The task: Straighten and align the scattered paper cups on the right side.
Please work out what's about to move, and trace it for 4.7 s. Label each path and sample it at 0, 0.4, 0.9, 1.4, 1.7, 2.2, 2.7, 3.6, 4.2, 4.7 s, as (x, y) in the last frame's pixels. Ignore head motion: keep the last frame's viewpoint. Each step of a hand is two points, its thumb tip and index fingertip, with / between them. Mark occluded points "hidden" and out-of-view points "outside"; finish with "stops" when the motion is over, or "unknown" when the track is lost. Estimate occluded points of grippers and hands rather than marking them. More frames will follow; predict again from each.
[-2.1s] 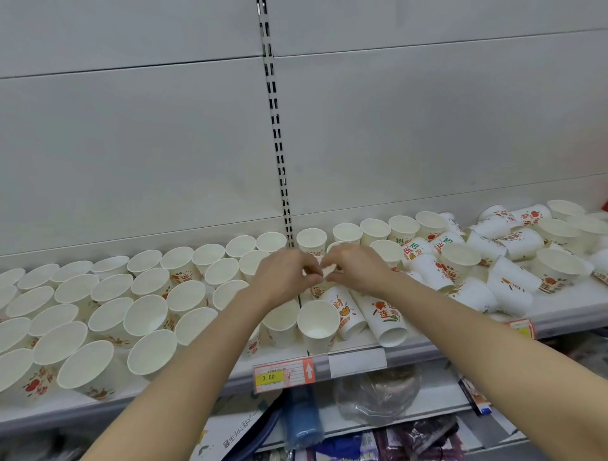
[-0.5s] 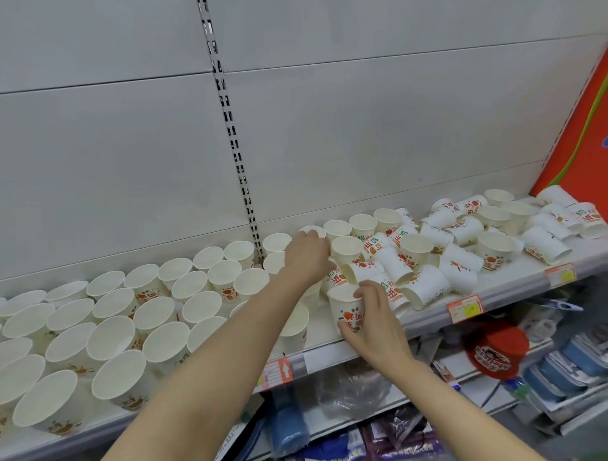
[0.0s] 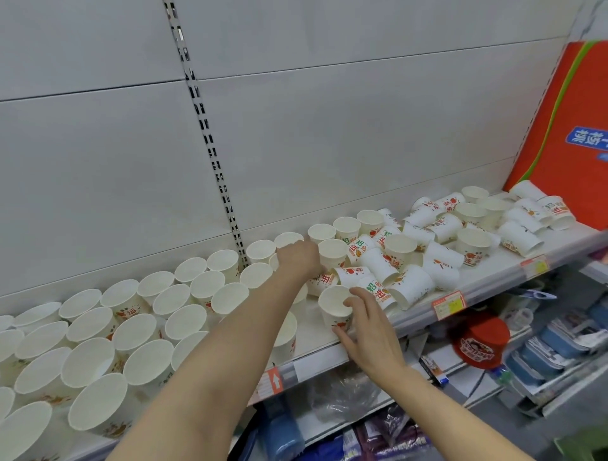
white printed paper cup: (321, 282) (319, 275) (321, 269) (319, 275) stops
white printed paper cup: (527, 191) (527, 191) (527, 191) (527, 191) (527, 191) (527, 191) (527, 191) (517, 182) stops
white printed paper cup: (557, 212) (557, 212) (557, 212) (557, 212) (557, 212) (557, 212) (546, 211) (544, 201) (545, 191) (545, 191)
white printed paper cup: (535, 211) (535, 211) (535, 211) (535, 211) (535, 211) (535, 211) (535, 211) (535, 211) (540, 208) (562, 210)
left hand: (323, 268)/(309, 252) (320, 269)/(314, 260) (326, 274)/(323, 267) (437, 279)/(429, 260) (439, 248)/(428, 238) (495, 226)/(488, 218) (523, 186)/(513, 183) (524, 186)/(513, 184) (538, 204)/(533, 202) (530, 205)/(516, 196)
right hand: (334, 328)/(346, 304) (340, 326)/(349, 305) (376, 309)/(378, 292) (450, 264)/(442, 248) (464, 240)/(457, 228) (544, 225)/(543, 215) (547, 203)/(548, 189) (541, 208)/(554, 189) (556, 201)/(555, 187) (563, 213)/(572, 210)

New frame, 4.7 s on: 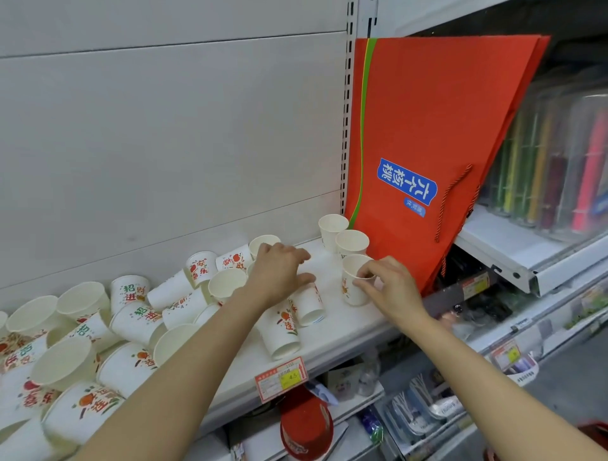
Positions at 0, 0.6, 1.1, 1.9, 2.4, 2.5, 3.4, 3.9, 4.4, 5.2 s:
white printed paper cup: (308, 302) (313, 277) (299, 255) (309, 257) stops
white printed paper cup: (279, 330) (279, 327) (278, 325) (312, 288) (320, 290) stops
white printed paper cup: (177, 346) (177, 346) (177, 346) (195, 346) (206, 346) (201, 349) (246, 315) stops
white printed paper cup: hidden (214, 330) (214, 330) (214, 330) (228, 322) (228, 319) (285, 300) (289, 303) stops
white printed paper cup: (201, 267) (201, 267) (201, 267) (201, 267) (201, 267) (201, 267) (201, 267) (201, 267) (213, 265) (213, 263)
white printed paper cup: (264, 246) (264, 246) (264, 246) (264, 246) (264, 246) (264, 246) (264, 246) (264, 246) (265, 244) (290, 238)
left hand: (315, 271)/(309, 254) (324, 279)/(324, 280) (286, 309)/(256, 290) (226, 347)/(197, 319) (213, 359)/(205, 358) (206, 362)/(198, 362) (260, 325)/(243, 322) (175, 271)/(170, 260) (219, 274)/(206, 255) (220, 266)/(216, 264)
right hand: (357, 283)/(364, 282) (301, 285)/(314, 247) (290, 262)/(312, 234) (296, 305)/(315, 264) (232, 311)/(226, 295) (222, 305)/(216, 289) (286, 319)/(302, 305) (271, 267)/(271, 257) (250, 242)/(248, 236) (266, 239)/(280, 234)

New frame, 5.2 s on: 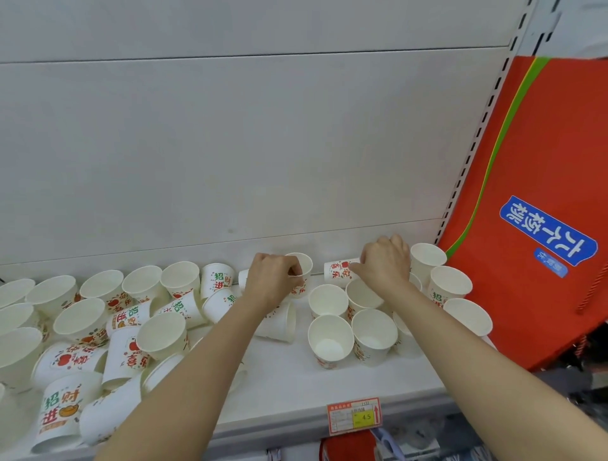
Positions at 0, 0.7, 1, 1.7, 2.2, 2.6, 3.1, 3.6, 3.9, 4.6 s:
white printed paper cup: (374, 262) (396, 261) stops
white printed paper cup: (341, 272) (345, 256) (342, 267) stops
white printed paper cup: (254, 288) (254, 288) (268, 281) (260, 285) (257, 280) (263, 275) (259, 274) stops
white printed paper cup: (277, 321) (277, 321) (277, 321) (258, 319) (265, 308) (265, 307) (283, 302) (286, 296) stops
white printed paper cup: (220, 304) (220, 304) (220, 304) (220, 304) (220, 304) (220, 304) (220, 304) (233, 313) (240, 309) (231, 306)
white printed paper cup: (215, 366) (215, 366) (215, 366) (215, 366) (215, 366) (215, 366) (215, 366) (209, 362) (212, 356) (272, 338)
left hand: (301, 276)/(297, 272) (257, 263)/(257, 253) (260, 273)/(279, 261) (280, 275)/(272, 267) (265, 277)/(267, 273) (267, 281)/(266, 278) (223, 289)/(217, 282) (235, 293)/(231, 293) (241, 306)/(239, 304) (209, 340)/(214, 319)
right hand: (351, 259)/(366, 256) (343, 256)/(348, 261) (338, 268)/(338, 262) (267, 316)/(289, 319) (275, 303)/(296, 301) (275, 295)/(290, 299) (285, 303)/(289, 302) (204, 356)/(232, 320) (198, 369)/(233, 343) (255, 357)/(283, 316)

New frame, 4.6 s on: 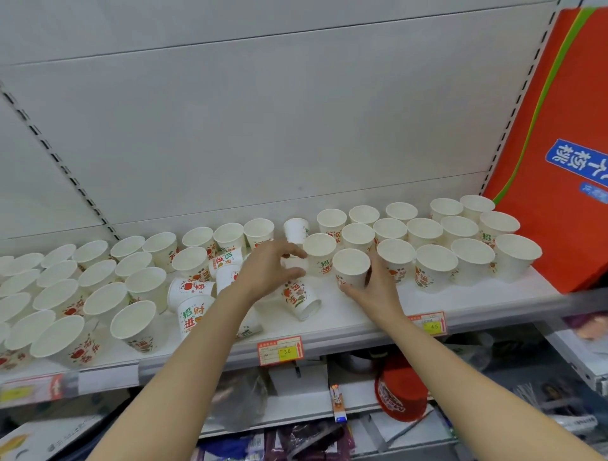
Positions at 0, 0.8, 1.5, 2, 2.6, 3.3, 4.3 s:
white printed paper cup: (351, 269) (364, 260) (364, 260) (364, 260) (364, 260) hidden hidden
white printed paper cup: (300, 298) (323, 275) (316, 265) (320, 268) (317, 263) (317, 263) hidden
white printed paper cup: (243, 320) (243, 320) (243, 320) (243, 320) (243, 320) (252, 310) (275, 296)
left hand: (304, 269)/(304, 254) (309, 272)/(307, 271) (291, 228)/(289, 213) (309, 238)/(304, 221) (283, 235)/(284, 227) (267, 326)/(261, 283) (240, 275)/(235, 254)
right hand: (339, 284)/(358, 253) (317, 287)/(325, 249) (325, 286)/(330, 278) (327, 282)/(335, 276) (304, 278)/(308, 263) (282, 281)/(285, 272) (277, 299)/(279, 294)

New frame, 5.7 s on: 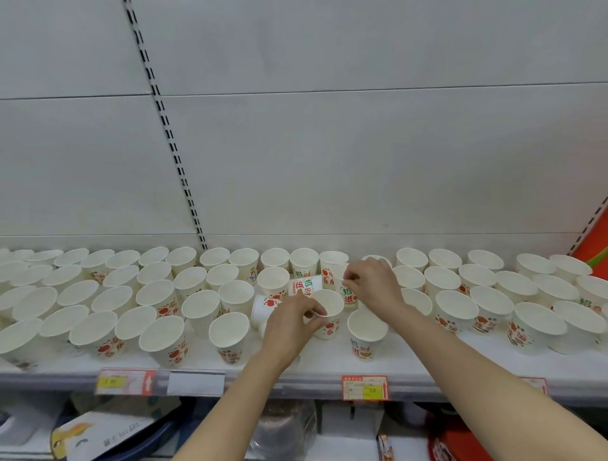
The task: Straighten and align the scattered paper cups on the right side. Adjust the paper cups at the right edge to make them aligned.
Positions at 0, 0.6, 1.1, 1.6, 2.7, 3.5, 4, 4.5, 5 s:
white printed paper cup: hidden (290, 337) (287, 321) (291, 319) (295, 286) (296, 344) (277, 338) (265, 335) hidden
white printed paper cup: (267, 307) (267, 307) (267, 307) (267, 307) (267, 307) (283, 308) (279, 306) (275, 300) hidden
left hand: (328, 317)/(325, 310) (298, 346)/(293, 328) (291, 343)/(287, 342) (286, 331)/(286, 330) (257, 293)/(256, 292) (257, 293)/(252, 292) (264, 314)/(266, 313) (273, 309)/(272, 297) (329, 371)/(328, 355)
right hand: (344, 282)/(348, 282) (332, 272)/(323, 271) (322, 274)/(317, 274) (317, 257)/(315, 259) (307, 266)/(307, 262) (301, 344)/(303, 345) (286, 336)/(288, 337) (282, 335)/(288, 330) (367, 372)/(372, 361)

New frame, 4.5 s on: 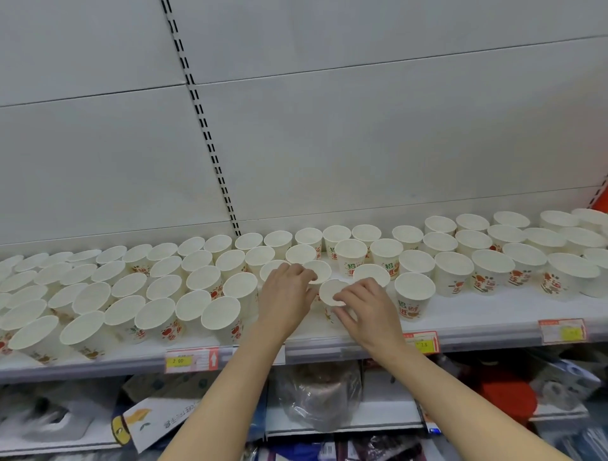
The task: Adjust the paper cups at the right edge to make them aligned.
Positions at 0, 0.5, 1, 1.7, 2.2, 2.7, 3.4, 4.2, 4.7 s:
left hand: (320, 281)/(315, 272) (385, 328)/(382, 314) (563, 424)/(545, 406) (590, 292)/(587, 285) (579, 197)/(580, 198) (592, 216)/(574, 216) (602, 209)/(595, 207) (576, 212)/(580, 208) (554, 202)/(555, 199)
right hand: (334, 303)/(338, 299) (424, 323)/(426, 313) outside outside outside outside outside outside outside

